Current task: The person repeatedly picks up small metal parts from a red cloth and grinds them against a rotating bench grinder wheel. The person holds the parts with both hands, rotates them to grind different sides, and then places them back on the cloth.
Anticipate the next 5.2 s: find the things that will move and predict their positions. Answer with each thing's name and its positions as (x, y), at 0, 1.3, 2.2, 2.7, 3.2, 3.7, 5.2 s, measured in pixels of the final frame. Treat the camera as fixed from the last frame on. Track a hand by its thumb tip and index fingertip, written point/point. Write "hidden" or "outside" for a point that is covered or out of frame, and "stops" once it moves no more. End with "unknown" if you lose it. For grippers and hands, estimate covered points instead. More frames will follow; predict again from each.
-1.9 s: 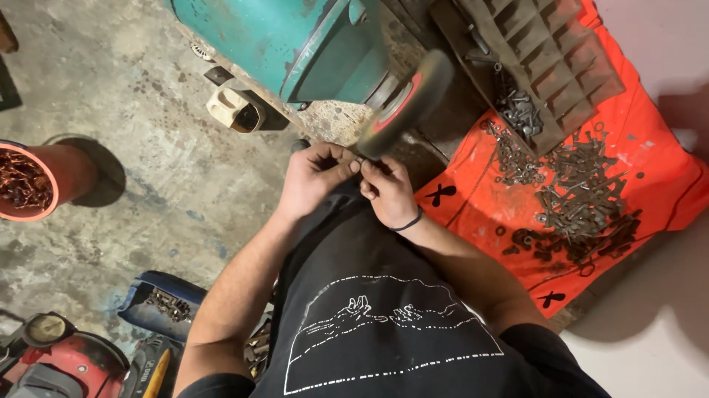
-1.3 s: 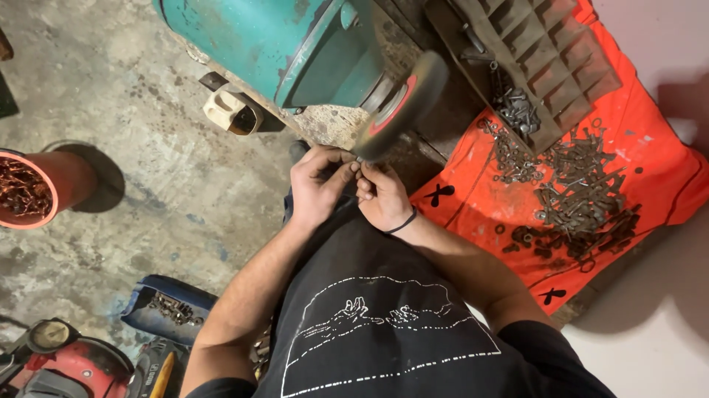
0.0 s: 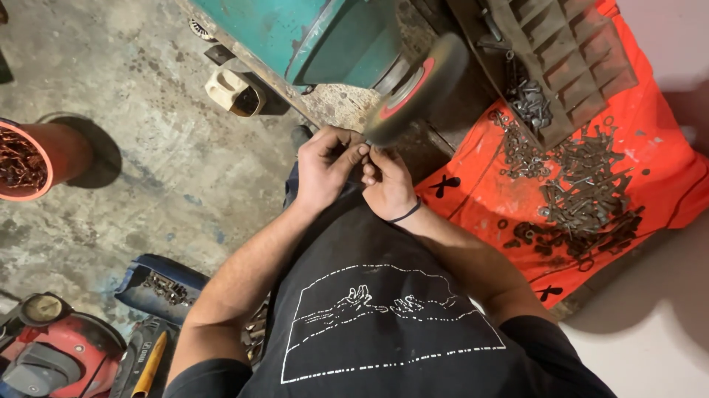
small steel nut: (368, 144) (373, 150) (372, 150) (369, 150) (374, 154) (371, 153) (372, 168)
left hand: (362, 147)/(355, 143) (366, 151)/(364, 147) (367, 154)/(365, 147) (365, 152)/(362, 150) (367, 155)/(363, 154) (365, 154)/(361, 152) (365, 177)/(361, 172)
right hand: (377, 147)/(375, 146) (379, 158)/(380, 152) (379, 158)/(378, 154) (378, 155)/(379, 151) (379, 160)/(381, 156) (378, 157)/(381, 156) (379, 175)/(374, 162)

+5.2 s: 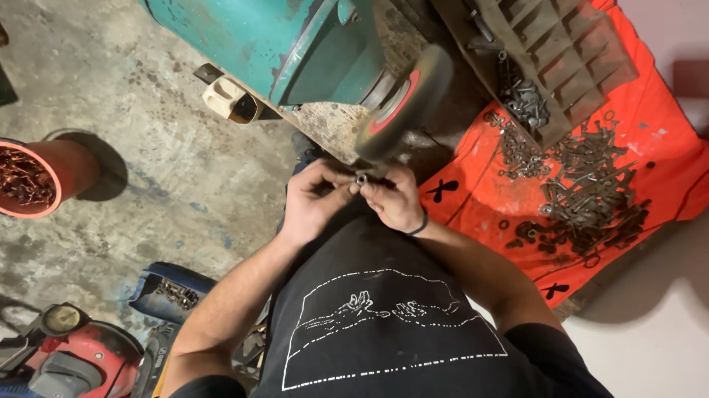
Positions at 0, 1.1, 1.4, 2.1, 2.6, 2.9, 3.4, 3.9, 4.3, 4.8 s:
small steel nut: (361, 179) (362, 179) (361, 167) (362, 163) stops
left hand: (354, 189)/(350, 184) (354, 188)/(357, 174) (353, 174)/(353, 167) (354, 163)/(352, 165) stops
right hand: (369, 185)/(363, 172) (365, 187)/(363, 178) (366, 176)/(365, 168) (369, 164)/(368, 163) stops

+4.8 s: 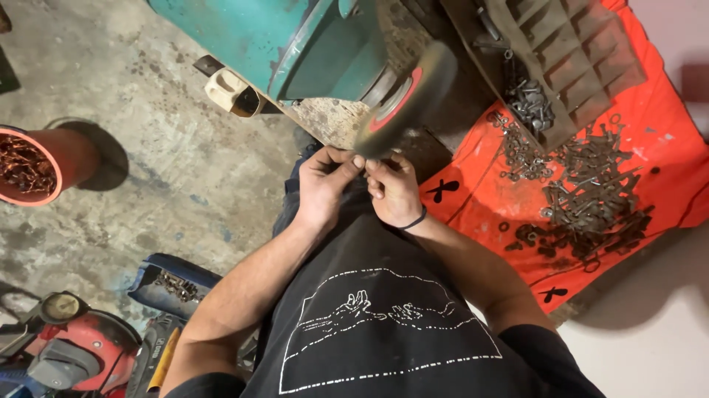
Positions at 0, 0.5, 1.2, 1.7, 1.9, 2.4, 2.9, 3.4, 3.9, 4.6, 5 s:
small steel nut: (364, 159) (382, 218) hidden hidden hidden hidden hidden hidden hidden hidden hidden
long thin metal bolt: hidden hidden hidden hidden hidden (428, 159) (428, 159) (428, 159) (425, 155) (469, 154) (408, 175)
left hand: (357, 161)/(354, 162) (372, 223)/(366, 216) (385, 224)/(387, 209) (426, 223)/(425, 207) (444, 219)/(446, 203) (438, 221)/(435, 210) (426, 216)/(424, 204) (406, 208)/(402, 196) (402, 205)/(400, 194) (394, 202)/(392, 188) (406, 180)/(410, 174)
right hand: (373, 162)/(374, 159) (383, 220)/(390, 207) (544, 119)/(554, 105) (499, 157)/(507, 144) (496, 164)/(503, 154) (490, 175)/(501, 158) (482, 169)/(486, 165) (494, 172)/(500, 161) (453, 161)/(464, 155) (480, 155)/(482, 153) (446, 178)/(438, 178)

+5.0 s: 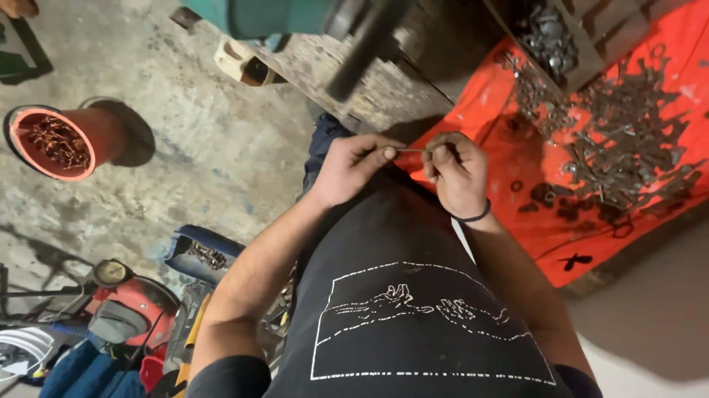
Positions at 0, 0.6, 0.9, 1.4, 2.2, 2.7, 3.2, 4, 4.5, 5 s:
long thin metal bolt: (411, 149) (386, 143) (378, 141) (378, 137) (398, 141) (382, 135) (373, 137) (392, 142) (389, 143) (372, 136)
left hand: (392, 152)/(398, 145) (356, 137)/(352, 133) (346, 132)/(344, 130) (354, 128)/(352, 125) (372, 128)/(374, 138) (359, 128)/(362, 128) (345, 131)/(345, 131) (368, 128)/(366, 138) (366, 130)/(364, 135) (348, 129)/(342, 129)
right hand: (438, 149)/(432, 149) (409, 136)/(400, 145) (397, 132)/(395, 142) (405, 128)/(402, 139) (427, 135)/(416, 136) (410, 127)/(400, 132) (395, 129)/(394, 133) (419, 130)/(408, 121) (417, 130)/(406, 126) (398, 125)/(391, 125)

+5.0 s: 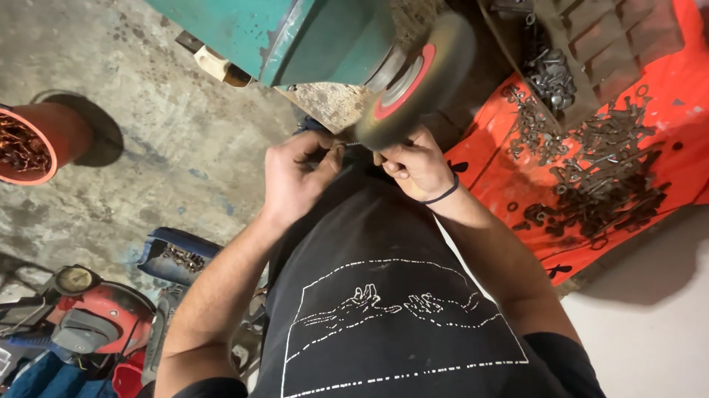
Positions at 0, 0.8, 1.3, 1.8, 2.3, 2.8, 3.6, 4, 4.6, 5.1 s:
long thin metal bolt: (354, 144) (354, 140) (378, 145) (366, 144) (349, 139) (349, 142) (365, 140) (377, 151) stops
left hand: (338, 149)/(331, 149) (337, 146)/(331, 150) (358, 145)/(356, 150) (353, 147)/(346, 149) (329, 145)/(325, 141) (327, 152)/(326, 141) (346, 139)/(339, 137) (358, 149)/(350, 146) (363, 150)/(363, 147) (364, 151)/(364, 151)
right hand: (387, 145)/(380, 143) (384, 139)/(382, 138) (408, 143)/(406, 132) (400, 143)/(395, 135) (378, 139)/(376, 134) (378, 141)/(371, 142) (391, 136)/(389, 138) (383, 153)/(386, 142) (374, 149)/(375, 144) (382, 151)/(372, 164)

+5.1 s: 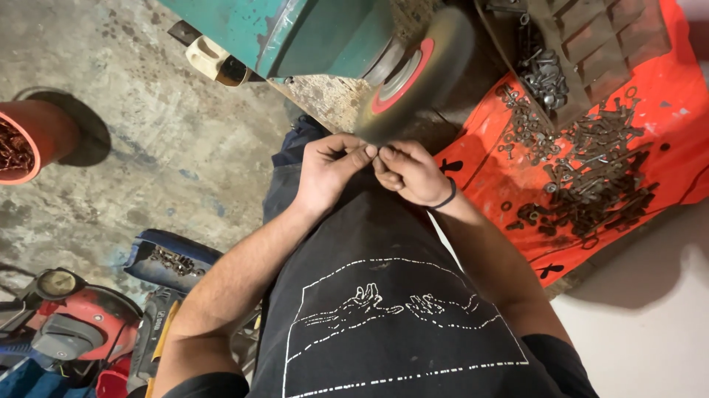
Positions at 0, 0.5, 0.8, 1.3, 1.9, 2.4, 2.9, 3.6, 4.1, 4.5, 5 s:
long thin metal bolt: (378, 149) (368, 158) (375, 146) (365, 140) (368, 144) (366, 139) (364, 141) (379, 147) (380, 148) (381, 150) hidden
left hand: (370, 151)/(370, 152) (358, 162)/(356, 155) (360, 158)/(357, 168) (358, 148)/(360, 156) (359, 155)/(366, 150) (358, 149)/(368, 154) (360, 151)/(361, 136) (369, 144)/(373, 153) (371, 147)/(365, 147) (372, 148)/(363, 147) (371, 174)/(367, 176)
right hand: (387, 152)/(377, 165) (375, 162)/(373, 160) (370, 153)/(363, 143) (366, 143)/(351, 145) (364, 150)/(352, 145) (364, 147)/(357, 140) (370, 149)/(372, 140) (389, 143)/(389, 135) (387, 140)/(389, 133) (400, 132)/(391, 146) (380, 163)/(381, 189)

